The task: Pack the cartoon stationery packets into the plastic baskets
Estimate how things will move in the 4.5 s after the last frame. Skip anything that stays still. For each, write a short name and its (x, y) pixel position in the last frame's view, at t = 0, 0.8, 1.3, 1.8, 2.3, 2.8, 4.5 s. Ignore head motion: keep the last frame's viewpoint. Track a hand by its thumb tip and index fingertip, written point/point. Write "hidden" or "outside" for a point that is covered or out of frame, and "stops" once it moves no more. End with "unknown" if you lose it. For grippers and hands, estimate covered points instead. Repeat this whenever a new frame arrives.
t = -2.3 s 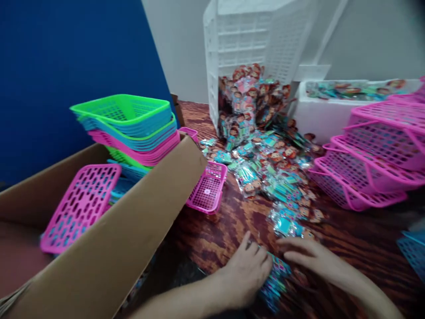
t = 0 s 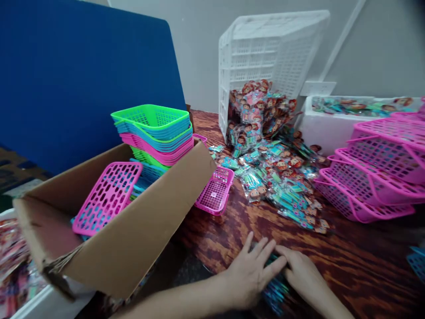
pink plastic basket: (215, 191) (215, 191) (214, 191) (227, 207) (250, 237) (250, 237) (245, 226)
stack of cartoon stationery packets: (274, 285) (278, 282) (234, 274) (231, 256) (263, 241) (249, 225) (243, 229)
left hand: (266, 289)/(286, 258) (269, 297)/(281, 257) (243, 317)/(241, 260) (230, 277)/(241, 243) (270, 238)/(270, 229) (249, 215)/(252, 215) (226, 211)/(222, 201)
right hand: (284, 265)/(268, 254) (296, 257)/(291, 257) (240, 205)/(229, 195) unknown

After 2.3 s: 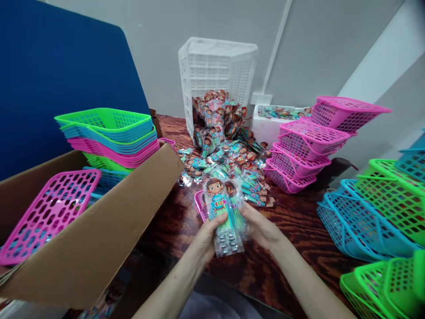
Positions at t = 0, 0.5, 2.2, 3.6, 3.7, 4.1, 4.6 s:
stack of cartoon stationery packets: (224, 217) (214, 210) (212, 217) (216, 213) (214, 211) (213, 219) (214, 219)
left hand: (229, 213)/(231, 208) (214, 201)/(217, 202) (196, 203)/(193, 196) (197, 207)/(194, 199) stops
right hand: (239, 206)/(230, 199) (217, 206)/(219, 197) (203, 210)/(210, 205) (212, 230)/(200, 216) (212, 229)/(201, 211) (215, 226)/(216, 226) (216, 220)/(215, 218)

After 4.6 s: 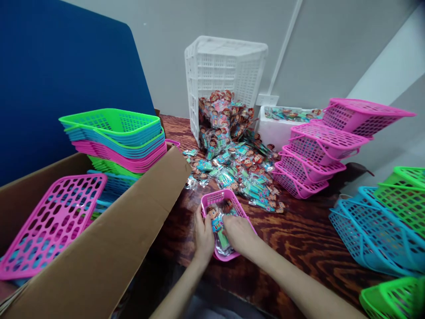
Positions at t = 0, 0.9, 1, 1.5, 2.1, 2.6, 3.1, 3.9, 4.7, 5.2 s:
pink plastic basket: (227, 224) (228, 223) (226, 224) (231, 224) (231, 226) (229, 226) (228, 229) (228, 232) (305, 250) (316, 252)
stack of cartoon stationery packets: (223, 228) (224, 227) (224, 227) (225, 228) (230, 225) (226, 233) (224, 234) (231, 236) (315, 238) (315, 238)
left hand: (207, 215)/(204, 205) (207, 215)/(204, 205) (207, 214)/(204, 205) (208, 214)/(206, 205) (208, 214)/(205, 205) (207, 215)/(206, 206) (208, 217)/(207, 209) (228, 238)/(238, 225) (244, 217)/(256, 206) (262, 205)/(270, 187)
right hand: (226, 229)/(225, 226) (223, 227)/(223, 222) (233, 219)/(229, 220) (234, 219)/(229, 217) (240, 203)/(236, 205) (226, 239)/(214, 228) (227, 230)/(217, 217) (245, 220)/(243, 205) (335, 236)/(326, 228) (339, 229)/(333, 220)

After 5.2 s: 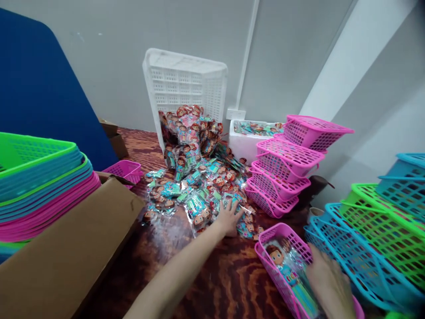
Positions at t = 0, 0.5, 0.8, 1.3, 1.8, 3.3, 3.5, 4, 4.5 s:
pink plastic basket: (299, 275) (306, 260) stops
teal cartoon stationery packet: hidden hidden hidden hidden hidden (167, 295) (167, 295) (179, 301) outside
left hand: (237, 233)/(244, 210) (202, 194)/(203, 190) (205, 182)/(202, 181) (208, 176)/(207, 177) (198, 241)/(196, 232) outside outside (169, 311)/(171, 284) (163, 310)/(161, 315)
right hand: (317, 258)/(309, 245) (224, 185)/(226, 179) (214, 172)/(222, 168) (209, 174)/(214, 175) (185, 226)/(189, 218) outside outside outside outside/(228, 318)

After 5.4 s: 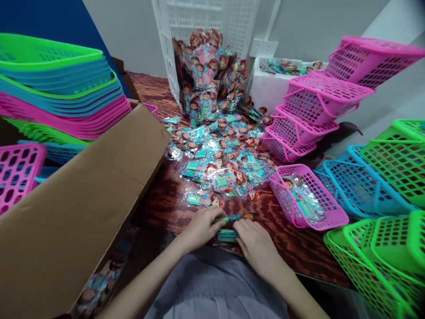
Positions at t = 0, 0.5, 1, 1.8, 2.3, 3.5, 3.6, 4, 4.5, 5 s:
stack of cartoon stationery packets: (230, 235) (232, 234) (242, 229) (244, 232) (246, 233) (230, 226) (230, 225) (214, 238) (216, 237) (208, 227)
green cartoon stationery packet: hidden hidden hidden hidden hidden (226, 181) (226, 181) (226, 181) (226, 181) (222, 190)
left hand: (221, 219)/(223, 221) (220, 241)/(230, 224) (226, 241)/(212, 208) (246, 232)/(223, 201) (250, 234)/(225, 202) (194, 220)/(191, 205) (195, 226)/(184, 201) (203, 236)/(213, 225) (202, 237)/(211, 233) (195, 227)/(203, 226)
right hand: (243, 234)/(236, 236) (246, 237)/(233, 219) (244, 232)/(239, 215) (248, 230)/(240, 221) (249, 229)/(242, 223) (234, 221)/(229, 213) (229, 217)/(226, 207) (213, 238)/(210, 237) (209, 206)/(206, 204) (231, 196)/(225, 198)

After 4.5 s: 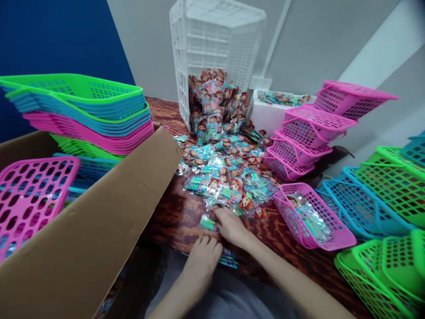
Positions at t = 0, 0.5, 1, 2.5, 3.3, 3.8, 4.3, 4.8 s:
stack of cartoon stationery packets: (225, 257) (217, 245) (215, 253) (211, 246) (211, 251) (212, 251) (213, 253) (212, 258)
green cartoon stationery packet: (234, 196) (232, 206) (217, 236) hidden hidden hidden hidden hidden
teal cartoon stationery packet: hidden hidden hidden (211, 212) (219, 229) hidden hidden hidden
teal cartoon stationery packet: hidden hidden hidden hidden (211, 210) (209, 215) (211, 223) (212, 224)
left hand: (211, 256)/(219, 252) (204, 245)/(211, 245) (205, 246)/(211, 242) (196, 248)/(207, 235) (197, 252)/(208, 240) (197, 251)/(209, 239) (199, 252)/(211, 242) (202, 255)/(212, 246)
right hand: (217, 223)/(214, 220) (239, 212)/(234, 214) (222, 236)/(219, 238) (214, 215)/(210, 217) (227, 233)/(221, 231) (214, 219)/(210, 218) (215, 229)/(213, 227) (218, 235)/(206, 227)

